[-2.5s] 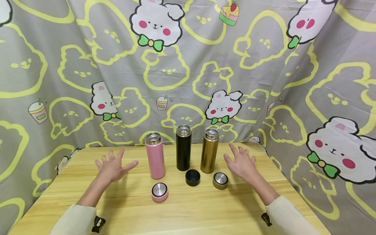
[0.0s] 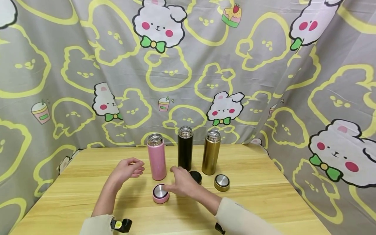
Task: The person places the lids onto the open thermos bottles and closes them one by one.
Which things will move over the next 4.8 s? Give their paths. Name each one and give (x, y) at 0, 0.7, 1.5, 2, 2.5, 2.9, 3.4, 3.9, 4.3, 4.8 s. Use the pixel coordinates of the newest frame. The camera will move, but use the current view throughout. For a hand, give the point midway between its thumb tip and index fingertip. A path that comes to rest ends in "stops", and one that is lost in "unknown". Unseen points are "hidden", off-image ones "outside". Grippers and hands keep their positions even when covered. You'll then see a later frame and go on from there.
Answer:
pink lid with steel top: (160, 193) (159, 193) (159, 192) (160, 192) (170, 184) (179, 179) (183, 176) stops
left hand: (142, 165) (139, 167) (136, 170) (137, 169) (144, 170) (148, 168) (152, 154) (156, 152) (158, 154) (158, 155)
right hand: (166, 180) (155, 191) (155, 196) (156, 195) (167, 189) (175, 182) (180, 179) stops

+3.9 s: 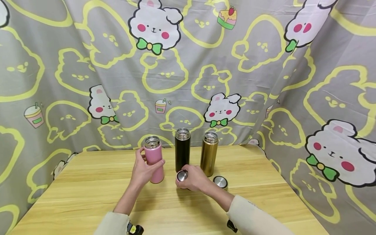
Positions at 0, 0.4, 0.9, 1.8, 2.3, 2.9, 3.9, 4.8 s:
pink lid with steel top: (182, 178) (182, 178) (182, 178) (182, 174) (181, 159) (168, 145) (149, 135) (149, 139)
right hand: (179, 180) (179, 181) (179, 182) (179, 176) (178, 161) (166, 147) (146, 137) (145, 139)

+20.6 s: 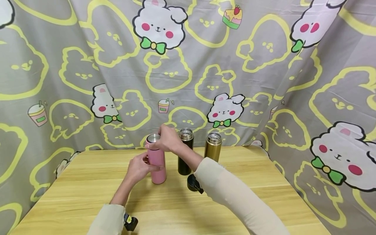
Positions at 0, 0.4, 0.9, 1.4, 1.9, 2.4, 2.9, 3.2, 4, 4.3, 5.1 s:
pink lid with steel top: (153, 140) (153, 140) (153, 141) (153, 141) (154, 142) (158, 145) (164, 150) (167, 152) stops
pink thermos bottle: (157, 162) (157, 162) (157, 162) (157, 162) (158, 163) (161, 167) (166, 172) (169, 174) stops
left hand: (158, 164) (158, 163) (158, 163) (158, 164) (158, 165) (161, 169) (167, 175) (169, 177) stops
right hand: (152, 144) (151, 137) (152, 139) (151, 142) (152, 143) (156, 148) (162, 148) (164, 151) stops

